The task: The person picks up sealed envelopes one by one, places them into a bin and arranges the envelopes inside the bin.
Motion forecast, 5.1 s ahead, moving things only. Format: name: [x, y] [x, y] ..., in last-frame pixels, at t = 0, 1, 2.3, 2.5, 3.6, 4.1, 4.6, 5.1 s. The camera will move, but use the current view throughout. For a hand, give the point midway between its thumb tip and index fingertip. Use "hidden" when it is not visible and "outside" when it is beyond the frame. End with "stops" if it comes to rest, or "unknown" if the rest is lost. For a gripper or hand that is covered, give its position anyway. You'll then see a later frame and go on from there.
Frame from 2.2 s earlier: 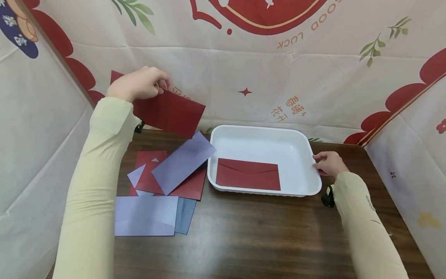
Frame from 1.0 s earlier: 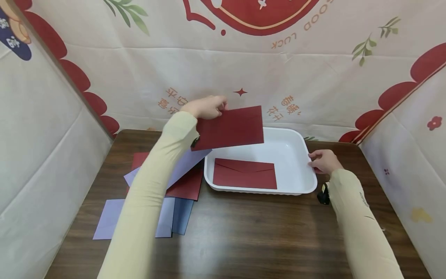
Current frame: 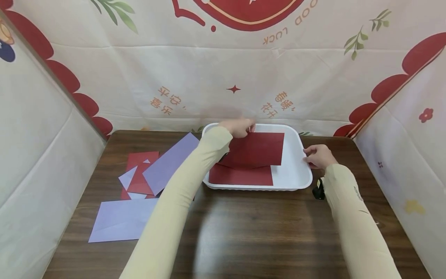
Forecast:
red envelope: [251, 149] [242, 165] [241, 170] stops
lavender envelope: [172, 163] [172, 163] [172, 163] [172, 163] [172, 163] [174, 164] [168, 166] [166, 170]
red envelope: [140, 182] [140, 182] [140, 182] [140, 182] [140, 182] [140, 182] [171, 188] [165, 190]
left hand: [254, 131] [249, 148] unknown

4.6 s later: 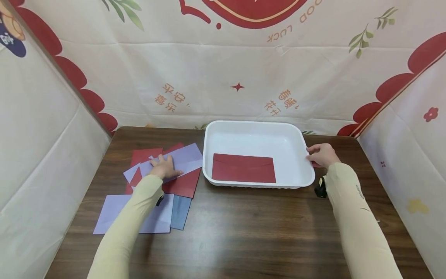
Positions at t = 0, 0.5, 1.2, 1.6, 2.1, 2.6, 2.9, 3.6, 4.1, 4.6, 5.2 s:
lavender envelope: [151, 214] [151, 214] [148, 215] [109, 213] [107, 207] [105, 207] [104, 206] [102, 203] [103, 203] [102, 203] [100, 205]
blue envelope: [180, 211] [180, 209] [179, 198] [173, 199] [165, 196] [156, 198] [154, 198] [155, 196] [159, 196] [164, 194] [165, 196]
red envelope: [174, 184] [168, 187] [143, 155] [147, 153] [153, 151] [164, 146] [167, 145] [182, 143] stops
red envelope: [142, 157] hidden hidden [133, 160] [125, 178] stops
lavender envelope: [131, 174] [129, 177] [130, 172] [131, 170] [134, 163] stops
left hand: [183, 166] [182, 163] [181, 164] [180, 169] [181, 167] [182, 165] [183, 166] [188, 156] stops

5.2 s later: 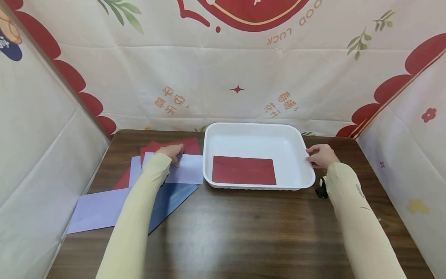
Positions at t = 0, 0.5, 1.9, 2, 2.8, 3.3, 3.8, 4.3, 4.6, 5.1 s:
lavender envelope: [174, 168] [173, 163] [179, 146] [183, 145] [230, 155] [247, 158] [250, 163] [244, 165] [245, 167] [245, 169]
left hand: [187, 160] [185, 151] [186, 128] [190, 128] [239, 137] [255, 139] [259, 146] [253, 149] [255, 152] [256, 155]

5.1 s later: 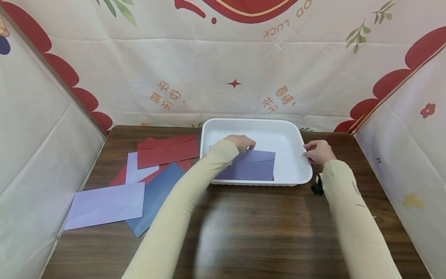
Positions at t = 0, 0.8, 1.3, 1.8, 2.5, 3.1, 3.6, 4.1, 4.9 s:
lavender envelope: [105, 205] [105, 205] [105, 205] [105, 205] [105, 205] [105, 205] [107, 205] [127, 190] [133, 178]
blue envelope: [156, 197] [156, 197] [156, 197] [156, 197] [156, 197] [156, 197] [156, 197] [168, 208] [160, 212]
red envelope: [120, 177] [120, 177] [120, 177] [120, 177] [120, 177] [120, 177] [120, 177] [133, 163] [152, 142]
lavender envelope: [136, 171] [136, 171] [136, 171] [136, 171] [136, 171] [136, 171] [136, 171] [136, 169] [146, 168]
red envelope: [184, 165] [184, 165] [184, 165] [184, 165] [184, 165] [184, 165] [184, 165] [174, 174] [175, 178]
left hand: [253, 151] [253, 150] [252, 152] [252, 153] [229, 154] [161, 172] [133, 199] [150, 189] [154, 166]

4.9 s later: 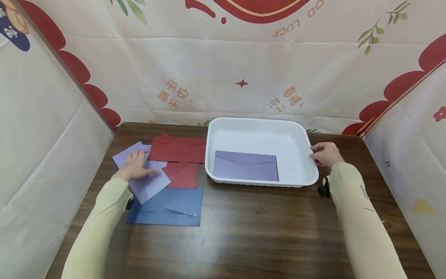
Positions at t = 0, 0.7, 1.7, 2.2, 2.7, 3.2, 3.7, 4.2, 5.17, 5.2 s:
red envelope: [178, 150] [178, 149] [179, 152] [179, 152] [179, 153] [177, 149] [175, 148] [167, 146] [211, 143] [213, 143]
lavender envelope: [153, 164] [159, 149] stops
left hand: [161, 162] [191, 151] [192, 145] [192, 145] [191, 145] [191, 140] [183, 132] [173, 128] [215, 125] [217, 125]

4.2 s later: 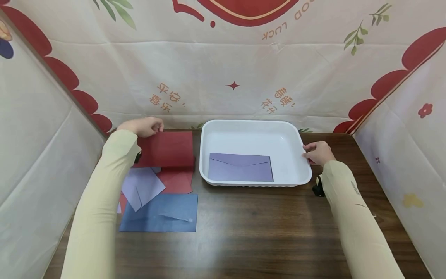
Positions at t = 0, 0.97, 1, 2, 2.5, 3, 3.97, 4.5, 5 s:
red envelope: [160, 150] [204, 145] [206, 145] [244, 151] [242, 157] [241, 163] [241, 166] stops
left hand: [165, 131] [208, 127] [210, 127] [248, 134] [245, 140] [247, 147] [248, 151] [248, 155] unknown

